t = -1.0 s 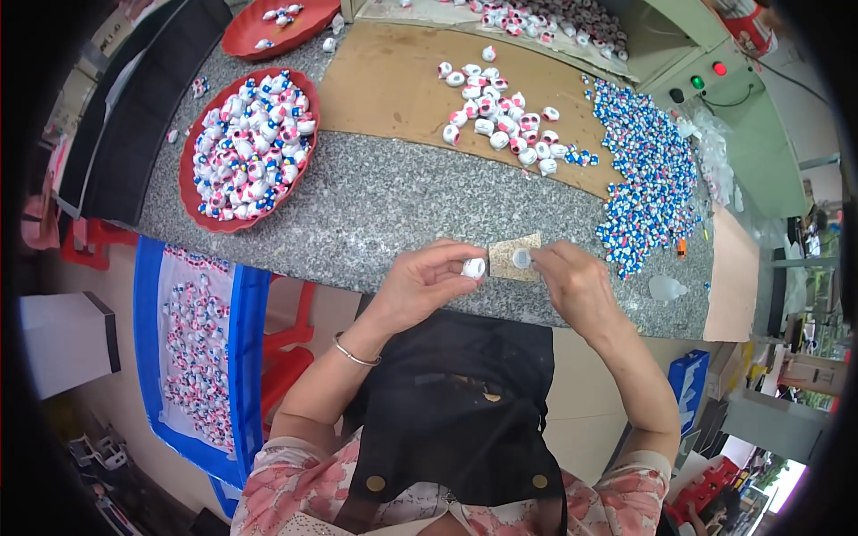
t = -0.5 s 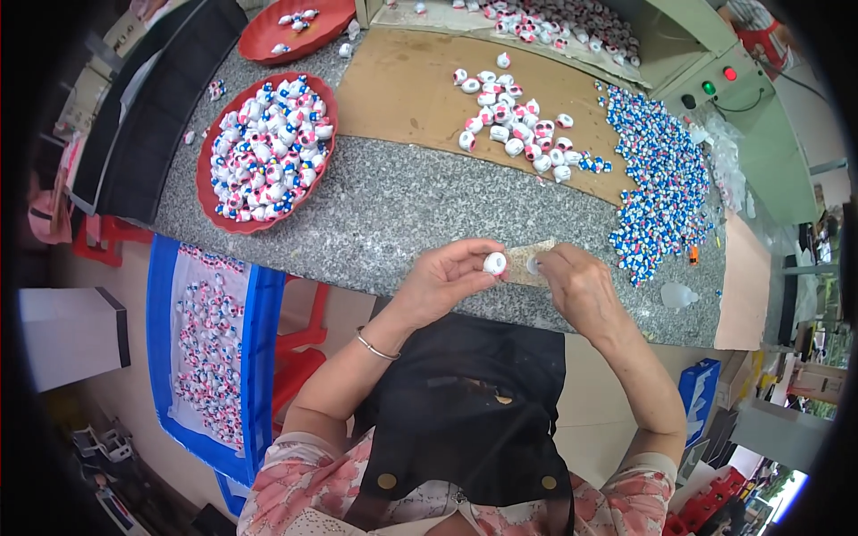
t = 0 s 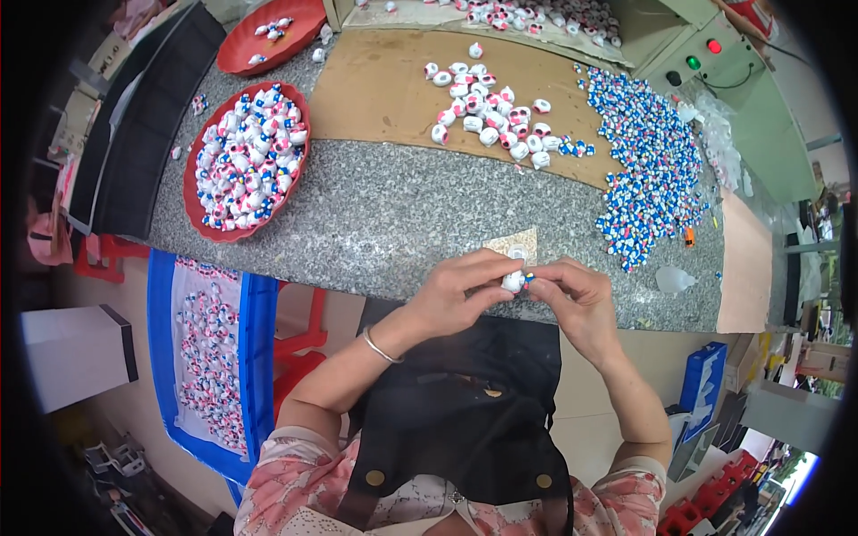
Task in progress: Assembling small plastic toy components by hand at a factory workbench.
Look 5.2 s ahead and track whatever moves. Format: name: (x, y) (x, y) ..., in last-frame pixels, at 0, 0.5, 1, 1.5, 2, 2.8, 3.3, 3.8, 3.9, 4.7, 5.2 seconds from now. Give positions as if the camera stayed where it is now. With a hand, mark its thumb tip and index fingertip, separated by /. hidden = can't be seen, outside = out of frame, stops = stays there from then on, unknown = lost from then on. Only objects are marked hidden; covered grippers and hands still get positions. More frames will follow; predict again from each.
white and pink toy head: (512, 281) (494, 281) hidden hidden hidden hidden hidden hidden hidden hidden hidden
small blue toy body: (528, 279) (507, 282) hidden hidden hidden hidden hidden hidden hidden hidden hidden
white and pink toy head: (438, 133) (438, 133) (438, 133) (460, 161) (461, 256) (504, 272) (509, 289) (255, 145) hidden hidden hidden
small blue toy body: hidden hidden hidden (581, 272) (562, 271) (524, 269) (519, 288) hidden hidden hidden hidden
white and pink toy head: (489, 135) (489, 135) (489, 135) (489, 135) (489, 135) (489, 135) (489, 135) (489, 135) (489, 135) (465, 165) (450, 250)
small blue toy body: hidden hidden hidden hidden hidden hidden hidden hidden hidden (566, 260) (545, 263)
left hand: (502, 290)/(517, 261) (482, 279)/(501, 270) (297, 149)/(286, 117) (470, 177)/(470, 159) (463, 274)/(472, 240) (499, 283)/(506, 257) (504, 290)/(522, 282) (264, 158)/(262, 130) (244, 149)/(240, 117) (478, 180)/(483, 164) (458, 268)/(460, 237)
right hand: (532, 286)/(527, 270) (522, 287)/(517, 273) (614, 256)/(611, 247) (583, 276)/(581, 266) (543, 267)/(537, 257) (532, 271)/(525, 264) (519, 294)/(515, 283) (604, 232)/(597, 216) (605, 230)/(596, 217) (574, 265)/(573, 257) (532, 262)/(525, 256)

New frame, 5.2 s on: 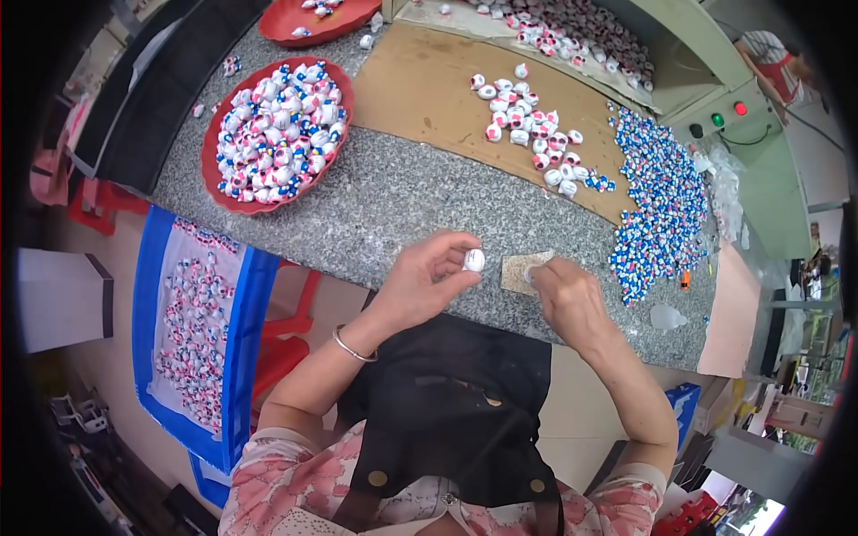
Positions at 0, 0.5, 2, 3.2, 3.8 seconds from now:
white and pink toy head: (473, 260) (518, 286) hidden hidden hidden
small blue toy body: (554, 285) (533, 284) hidden hidden hidden
white and pink toy head: (540, 161) (540, 161) (539, 161) (516, 278) (516, 304)
small blue toy body: hidden hidden hidden (544, 278) (523, 304)
left hand: (474, 278)/(481, 248) (509, 298)/(521, 273) (529, 169)/(536, 155) (511, 291)/(520, 269) (510, 305)/(527, 294)
right hand: (542, 282)/(537, 275) (538, 290)/(534, 278) (580, 291)/(580, 282) (545, 284)/(541, 275) (527, 310)/(525, 298)

